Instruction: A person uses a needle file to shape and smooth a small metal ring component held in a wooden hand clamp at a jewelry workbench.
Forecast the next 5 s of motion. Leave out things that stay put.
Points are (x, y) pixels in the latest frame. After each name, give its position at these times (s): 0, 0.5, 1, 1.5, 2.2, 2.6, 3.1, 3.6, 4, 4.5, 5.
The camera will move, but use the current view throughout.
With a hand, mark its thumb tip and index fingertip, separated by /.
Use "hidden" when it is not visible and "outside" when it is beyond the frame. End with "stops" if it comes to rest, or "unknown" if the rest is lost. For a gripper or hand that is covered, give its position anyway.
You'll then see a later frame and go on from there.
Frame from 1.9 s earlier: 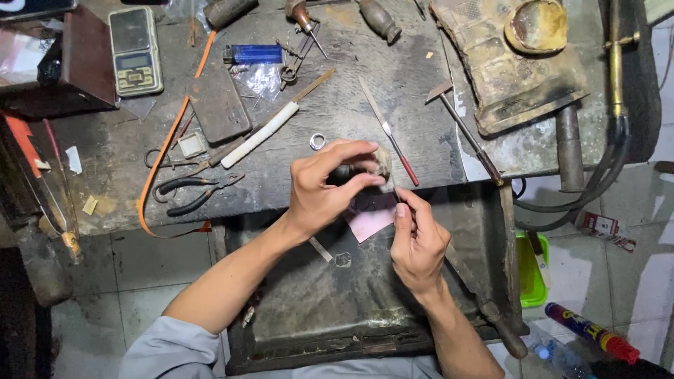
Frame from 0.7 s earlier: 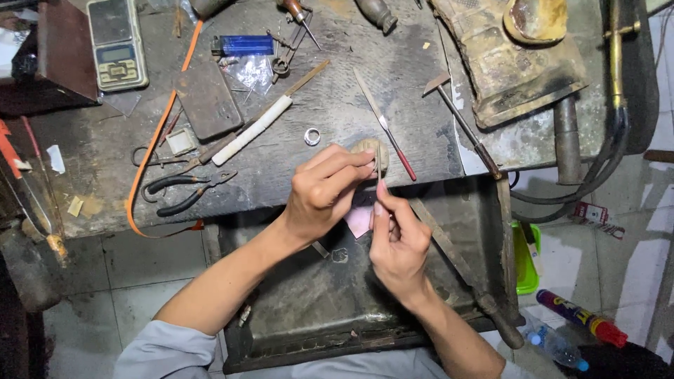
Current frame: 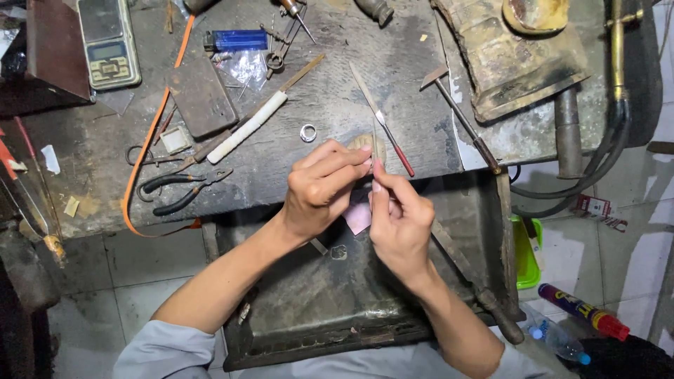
pink-handled needle file: (376, 160) (375, 161) (378, 171) (377, 187) (372, 159) (373, 158) (372, 163) (372, 173) (375, 164) (375, 185) (372, 187)
right hand: (382, 186)/(370, 176) (380, 187)/(370, 175) (383, 197)/(372, 182) (380, 212)/(373, 196) (377, 186)/(368, 171) (376, 184)/(366, 169) (377, 187)/(367, 173) (378, 198)/(370, 180) (377, 192)/(366, 180) (378, 208)/(367, 201) (372, 207)/(362, 201)

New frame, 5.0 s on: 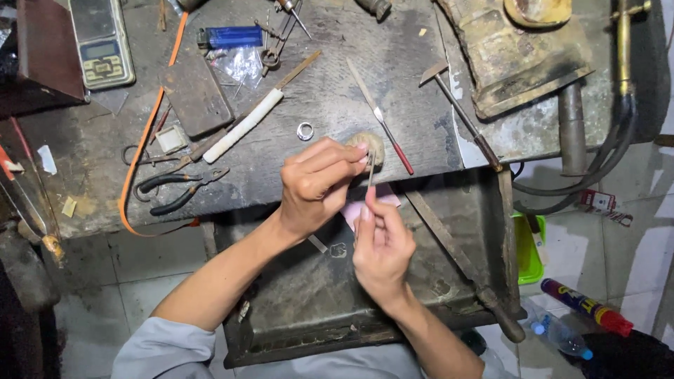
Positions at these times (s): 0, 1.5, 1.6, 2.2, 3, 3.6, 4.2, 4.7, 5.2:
pink-handled needle file: (371, 186) (375, 181) (372, 175) (375, 176) (373, 172) (375, 179) (374, 174) (374, 189) (375, 173)
left hand: (361, 160)/(363, 176) (362, 160)/(363, 175) (362, 160)/(364, 175) (369, 162)/(368, 164) (359, 158)/(364, 169) stops
right hand: (370, 207)/(360, 201) (376, 208)/(368, 198) (373, 200)/(366, 190) (378, 202)/(370, 194) (374, 196)/(366, 185) (380, 202)/(369, 191) (376, 198)/(365, 186) (377, 214)/(369, 203) (381, 200)/(368, 191)

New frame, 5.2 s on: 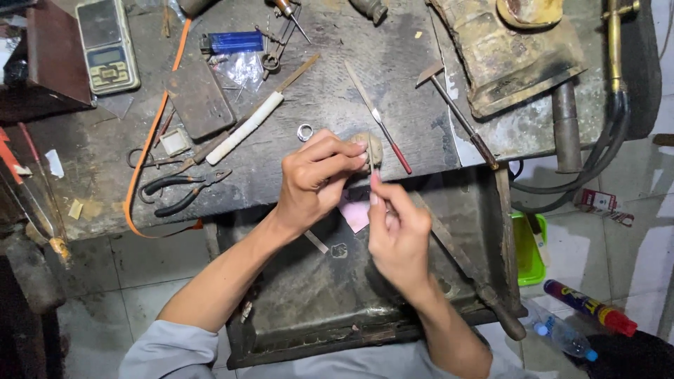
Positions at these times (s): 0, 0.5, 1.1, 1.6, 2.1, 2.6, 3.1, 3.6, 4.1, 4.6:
pink-handled needle file: (373, 172) (369, 163) (372, 183) (370, 183) (371, 160) (371, 156) (372, 181) (370, 182) (370, 159) (368, 160)
left hand: (360, 157)/(362, 170) (358, 157)/(363, 169) (351, 155)/(362, 170) (351, 155)/(361, 171) (352, 156)/(362, 170) (352, 157)/(362, 169) (351, 159)/(363, 170) stops
right hand: (379, 198)/(367, 189) (373, 192)/(364, 181) (374, 207)/(365, 196) (370, 211)/(363, 196) (374, 188)/(364, 176) (374, 182)/(365, 169) (370, 206)/(365, 193) (368, 209)/(361, 196) (372, 187)/(361, 172) (374, 190)/(362, 175)

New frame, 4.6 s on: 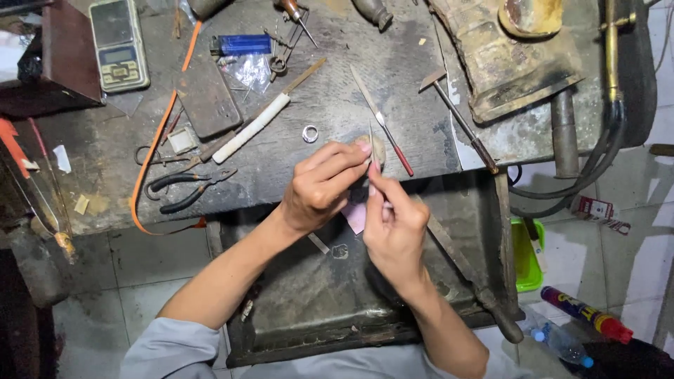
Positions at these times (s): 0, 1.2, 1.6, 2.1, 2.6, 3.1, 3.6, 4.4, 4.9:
pink-handled needle file: (372, 162) (381, 171) (377, 173) (379, 175) (386, 182) (376, 174) (371, 180) (374, 173) (375, 161)
silver ring: (368, 158) (358, 138) (356, 142) (358, 141) (366, 153) stops
left hand: (354, 163)/(369, 172) (347, 141)/(342, 118) (345, 135)/(361, 128) (358, 151)/(359, 130) (368, 159)/(366, 153) (369, 166)/(368, 166) (367, 162)/(366, 165) stops
right hand: (377, 192)/(365, 177) (386, 187)/(387, 164) (384, 190)/(386, 165) (386, 193)/(385, 172) (387, 198)/(386, 178) (382, 198)/(375, 177) (374, 208)/(368, 187) (373, 200)/(369, 187) (379, 187)/(370, 174)

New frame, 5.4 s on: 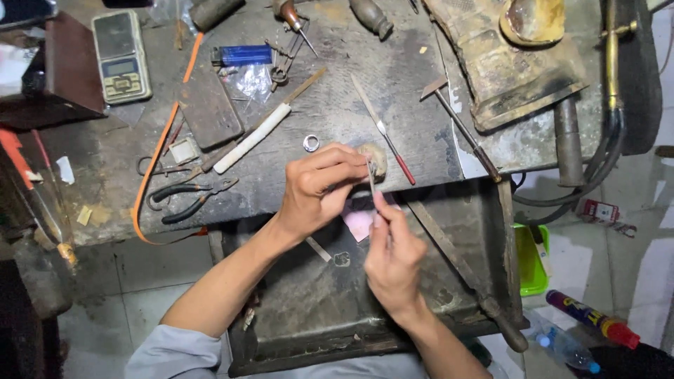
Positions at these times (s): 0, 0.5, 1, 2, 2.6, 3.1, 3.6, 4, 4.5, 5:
pink-handled needle file: (374, 194) (378, 193) (375, 192) (374, 166) (373, 197) (376, 181) (369, 168) (374, 190) (383, 187) (373, 189)
right hand: (377, 220)/(374, 199) (380, 218)/(372, 205) (378, 221)/(370, 203) (380, 192)/(368, 181) (377, 226)/(364, 219) (380, 207)/(368, 199) (376, 193)/(362, 184) (378, 210)/(368, 200) (391, 210)/(379, 193) (375, 214)/(364, 205)

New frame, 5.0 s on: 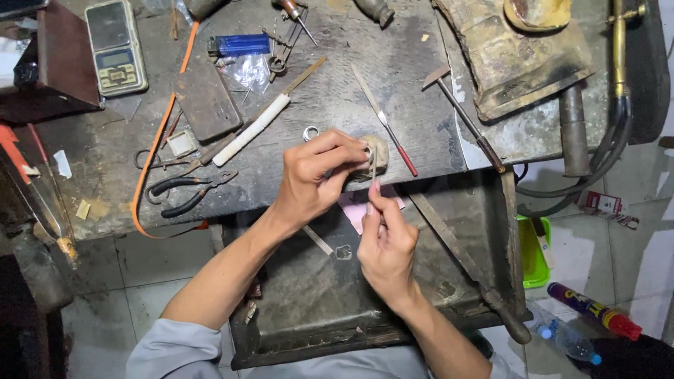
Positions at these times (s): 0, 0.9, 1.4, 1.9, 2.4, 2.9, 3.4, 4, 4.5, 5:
pink-handled needle file: (374, 182) (373, 162) (371, 161) (374, 183) (373, 173) (371, 157) (369, 173) (378, 177) stops
left hand: (366, 158)/(367, 165) (363, 156)/(366, 168) (364, 158)/(367, 168) (362, 156)/(365, 166) (362, 153)/(367, 167) (362, 154)/(365, 167) (358, 152)/(365, 166) (371, 163)/(370, 151) stops
right hand: (376, 207)/(365, 199) (375, 188)/(364, 180) (373, 189)/(365, 177) (374, 209)/(366, 199) (374, 199)/(365, 186) (376, 184)/(366, 172) (377, 197)/(364, 182) (381, 202)/(381, 176) (378, 203)/(375, 181) (376, 200)/(368, 182)

